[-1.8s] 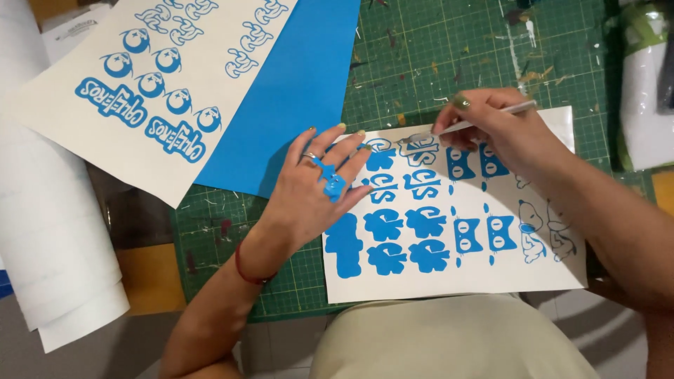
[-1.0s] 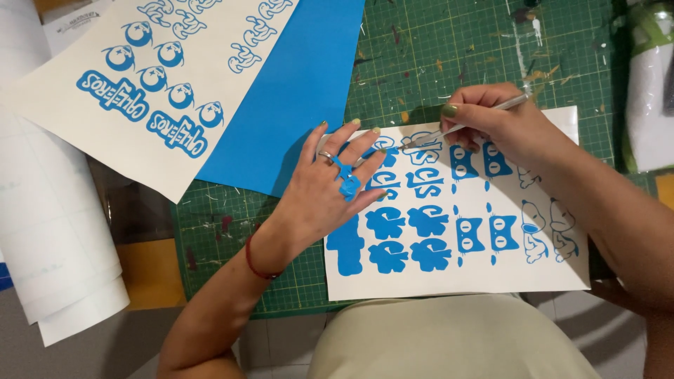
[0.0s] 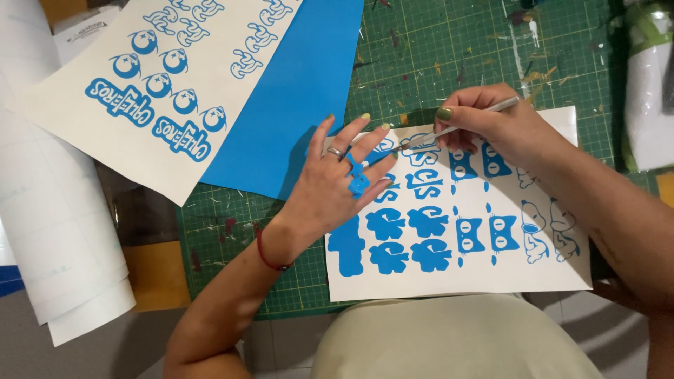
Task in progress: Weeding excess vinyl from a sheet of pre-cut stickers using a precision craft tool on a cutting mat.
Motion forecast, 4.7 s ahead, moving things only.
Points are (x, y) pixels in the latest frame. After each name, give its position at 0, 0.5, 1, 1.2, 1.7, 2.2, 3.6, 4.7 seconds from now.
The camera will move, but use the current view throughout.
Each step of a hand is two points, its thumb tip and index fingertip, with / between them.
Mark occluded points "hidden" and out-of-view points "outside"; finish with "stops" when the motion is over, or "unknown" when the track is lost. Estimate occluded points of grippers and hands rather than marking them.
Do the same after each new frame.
silver craft knife: (456, 126) (461, 123) (459, 126) (458, 127) (460, 124) (461, 124) (477, 111) (428, 193)
clump of blue vinyl scraps: (358, 181) (354, 180) (355, 180) (353, 179) (351, 178) (345, 177) (285, 152) (367, 191)
left hand: (389, 179)/(394, 160) (387, 176)/(389, 157) (387, 176)/(389, 156) (389, 177)/(390, 152) (386, 174)/(389, 154) (378, 164)/(375, 157) (337, 145)/(350, 127) (400, 183)/(406, 150)
right hand: (440, 113)/(440, 135) (444, 107)/(450, 132) (441, 113)/(444, 137) (441, 113)/(441, 136) (444, 108)/(448, 132) (444, 106)/(448, 132) (456, 97)/(454, 119) (401, 208)/(407, 198)

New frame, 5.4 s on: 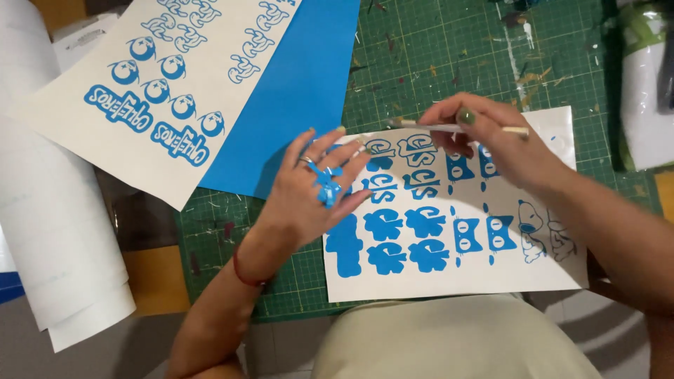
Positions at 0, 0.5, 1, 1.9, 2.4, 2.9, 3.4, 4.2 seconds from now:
clump of blue vinyl scraps: (327, 188) (340, 190) (343, 191) (348, 189) (345, 187) (348, 188) (346, 185) (340, 183)
left hand: (370, 192)/(368, 156) (378, 206)/(378, 166) (380, 205)/(379, 169) (382, 203)/(384, 167) (382, 199)/(383, 163) (383, 196)/(386, 166) (381, 192)/(384, 159) (378, 185)/(369, 172)
right hand: (461, 115)/(426, 130) (438, 118)/(442, 140) (440, 116)/(444, 141) (438, 117)/(440, 141) (438, 117)/(440, 142) (441, 112)/(446, 138) (437, 116)/(439, 142) (436, 119)/(435, 145)

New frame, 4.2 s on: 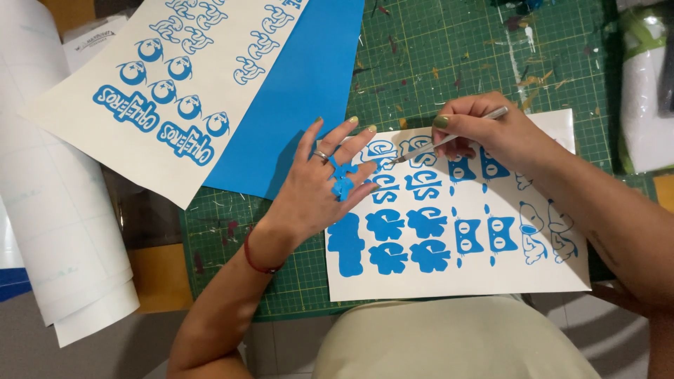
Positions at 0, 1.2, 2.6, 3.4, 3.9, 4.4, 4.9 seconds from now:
silver craft knife: (451, 137) (450, 137) (458, 154) (465, 101) (455, 100) (577, 77) (515, 188)
white sticker sheet with blue cats and letters: (454, 207) (454, 207) (454, 207) (449, 208) (449, 206) (431, 183) (431, 180)
clump of blue vinyl scraps: (342, 183) (317, 160) (373, 203) (353, 177) (346, 182) (329, 181) (369, 220)
left hand: (380, 186)/(372, 172) (359, 148)/(359, 140) (401, 200)/(412, 173) (379, 165)/(395, 144) (385, 235)/(394, 157) (366, 229)/(375, 147) (403, 240)/(414, 195)
right hand: (437, 121)/(437, 146) (438, 122)/(437, 146) (427, 164)/(432, 156) (448, 110)/(434, 103) (442, 102)/(436, 97) (606, 97)/(536, 121) (522, 167)/(512, 194)

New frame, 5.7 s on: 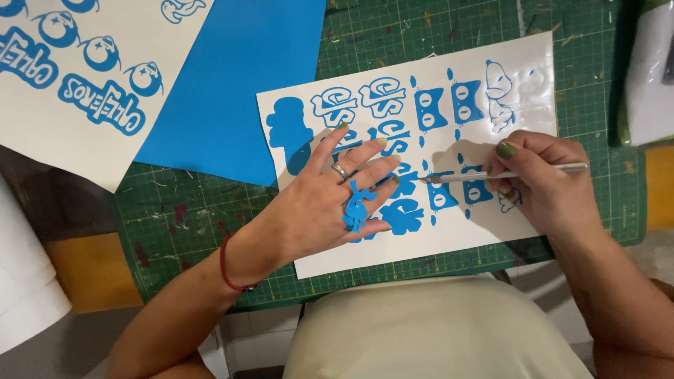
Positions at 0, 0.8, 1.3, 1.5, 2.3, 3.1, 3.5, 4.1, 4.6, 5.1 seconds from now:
silver craft knife: (503, 174) (498, 175) (493, 178) (491, 179) (492, 179) (473, 187) (471, 189) (473, 183) stops
clump of blue vinyl scraps: (357, 207) (359, 206) (360, 206) (367, 203) (349, 207) (331, 186) (317, 172) (303, 173) (314, 177) (339, 191)
left hand: (390, 225)/(396, 185) (392, 222)/(397, 185) (394, 222)/(399, 185) (403, 217)/(415, 171) (386, 200)/(388, 199) (363, 180)/(368, 164) (359, 182)/(354, 144) (370, 175)/(370, 168) (360, 171)/(378, 155) (364, 187)/(378, 185)
right hand: (501, 148)/(496, 173) (497, 152)/(485, 174) (493, 157)/(481, 174) (491, 157)/(474, 175) (493, 157)/(478, 177) (485, 178)/(462, 185) (478, 181)/(458, 187) (482, 171)/(464, 179) (482, 164)/(464, 176) (481, 165)/(463, 178)

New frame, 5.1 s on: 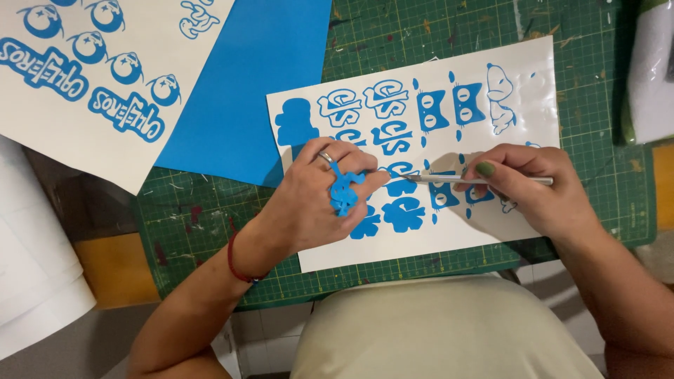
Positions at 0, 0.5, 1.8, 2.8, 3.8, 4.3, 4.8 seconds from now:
silver craft knife: (474, 179) (466, 180) (473, 212) (467, 182) (465, 180) (465, 161) (465, 164)
clump of blue vinyl scraps: (343, 192) (351, 194) (341, 205) (339, 189) (342, 189) (345, 192) (347, 192)
left hand: (368, 188)/(381, 186) (369, 196)/(387, 174) (387, 215)/(389, 209) (373, 198)/(380, 184) (376, 200)/(379, 187) (376, 202)/(368, 198) (379, 203)/(371, 195)
right hand: (483, 165)/(466, 178) (475, 171)/(459, 181) (485, 213)/(463, 214) (478, 171)/(459, 182) (475, 168)/(457, 181) (467, 146)/(454, 166) (465, 151)/(453, 171)

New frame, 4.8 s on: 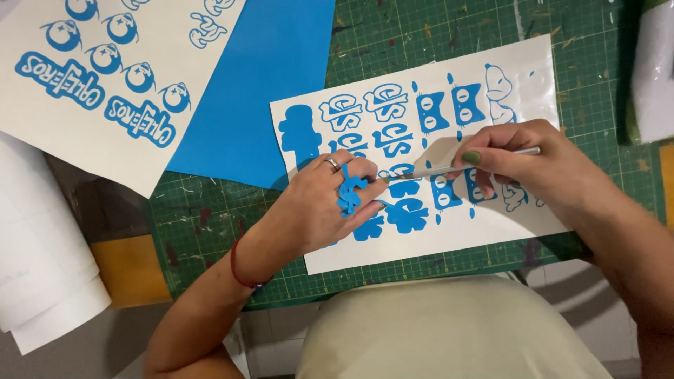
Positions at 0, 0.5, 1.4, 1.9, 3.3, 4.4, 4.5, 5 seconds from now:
silver craft knife: (465, 165) (475, 158) (508, 136) (506, 184) (492, 187) (486, 192) stops
clump of blue vinyl scraps: (350, 194) (350, 195) (330, 243) (335, 225) (372, 211) (366, 211) (365, 212) (362, 215)
left hand: (381, 204)/(373, 197) (380, 202)/(380, 185) (391, 196)/(384, 185) (386, 196)/(384, 190) (386, 201)/(411, 184) (389, 198)/(403, 194) stops
right hand: (465, 152)/(453, 172) (482, 140)/(465, 157) (525, 119)/(506, 136) (515, 167)/(498, 186) (496, 168)/(479, 188) (485, 176)/(472, 193) (487, 173)/(471, 188) (491, 173)/(475, 191)

